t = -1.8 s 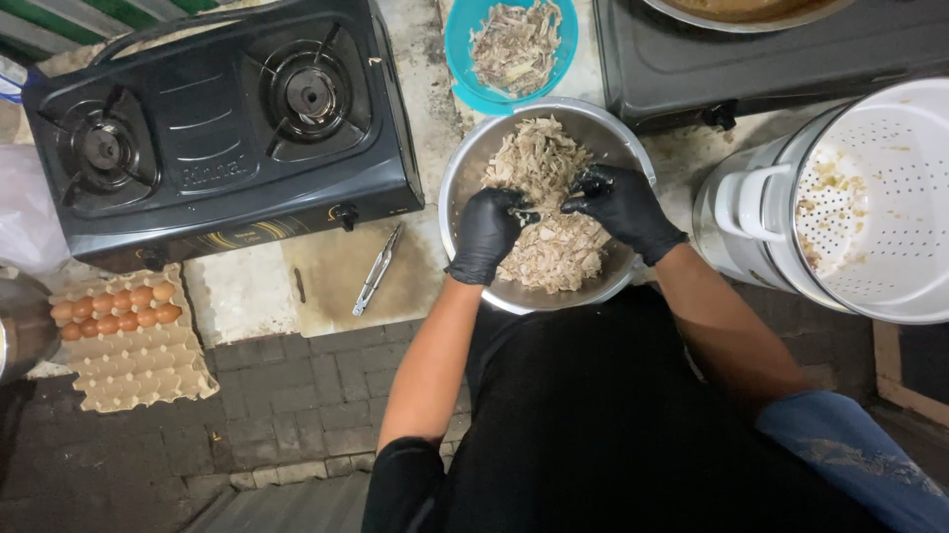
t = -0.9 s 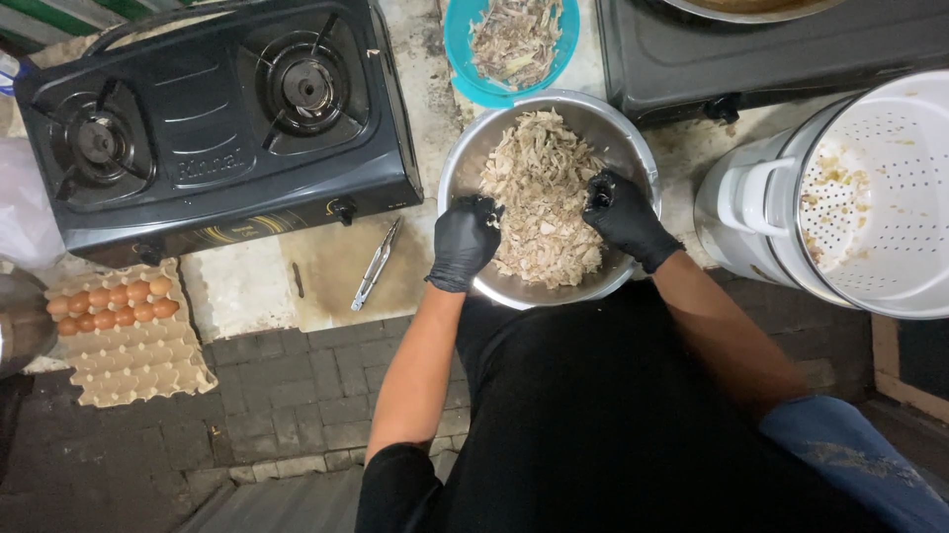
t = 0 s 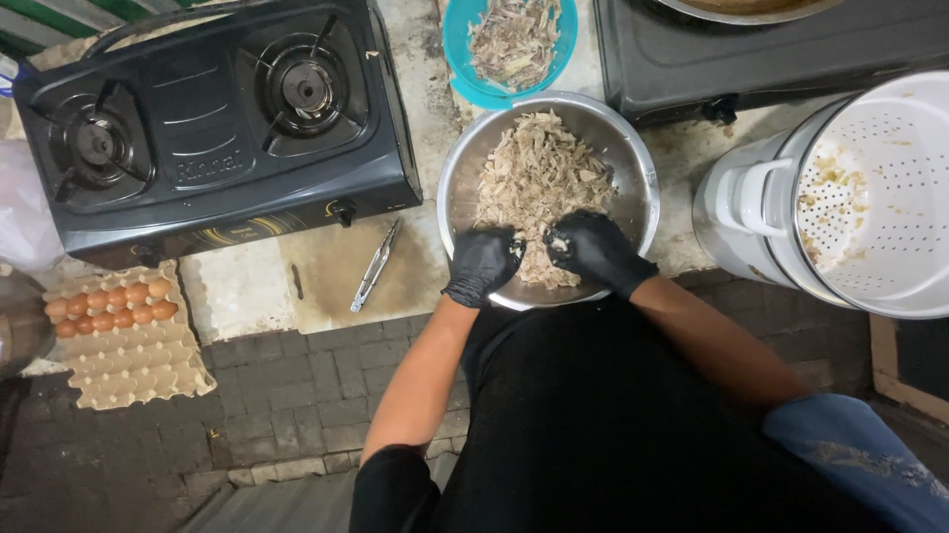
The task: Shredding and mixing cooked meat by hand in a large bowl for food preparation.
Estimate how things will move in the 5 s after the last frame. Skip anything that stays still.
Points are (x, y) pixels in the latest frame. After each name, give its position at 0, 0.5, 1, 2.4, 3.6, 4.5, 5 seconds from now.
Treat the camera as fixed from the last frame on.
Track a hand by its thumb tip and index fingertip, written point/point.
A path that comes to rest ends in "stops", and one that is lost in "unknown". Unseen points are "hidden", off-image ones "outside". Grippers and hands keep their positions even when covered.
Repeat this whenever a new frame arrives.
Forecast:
left hand: (517, 251)/(512, 237) (519, 260)/(508, 254) (518, 243)/(518, 223) (491, 232)/(497, 204) (514, 205)/(495, 197) (530, 229)/(540, 188) (509, 210)/(520, 185)
right hand: (547, 256)/(554, 237) (546, 243)/(550, 228) (585, 213)/(584, 202) (585, 232)/(573, 205) (593, 212)/(598, 189) (585, 210)/(576, 176) (580, 216)/(588, 190)

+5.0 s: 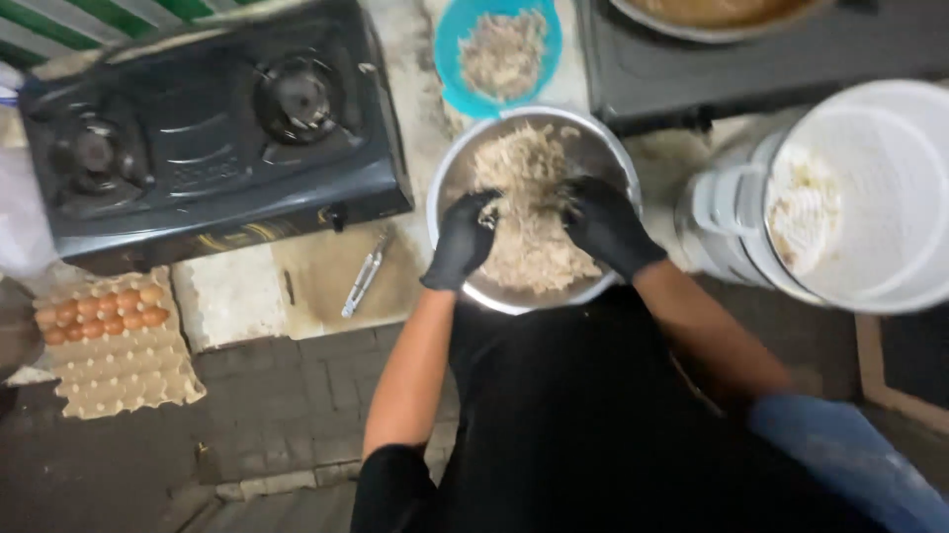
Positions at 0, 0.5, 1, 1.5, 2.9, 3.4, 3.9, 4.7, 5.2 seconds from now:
chunk of cooked chicken: hidden (787, 174) (745, 193) (817, 201) (537, 220) (549, 232) (571, 209) (536, 222) (529, 223)
left hand: (494, 223)/(505, 200) (504, 242)/(511, 223) (509, 251)/(519, 236) (506, 249)/(508, 236) (515, 234)/(506, 221) (511, 231)/(507, 226) (508, 255)/(515, 233) (522, 230)/(513, 209) (526, 226)/(517, 215)
right hand: (564, 230)/(572, 205) (688, 221)/(694, 197) (713, 219)/(722, 165) (789, 222)/(787, 191) (536, 227)/(538, 210) (544, 223)/(539, 204) (587, 207)/(576, 202) (572, 203)/(554, 197) (541, 229)/(538, 213)

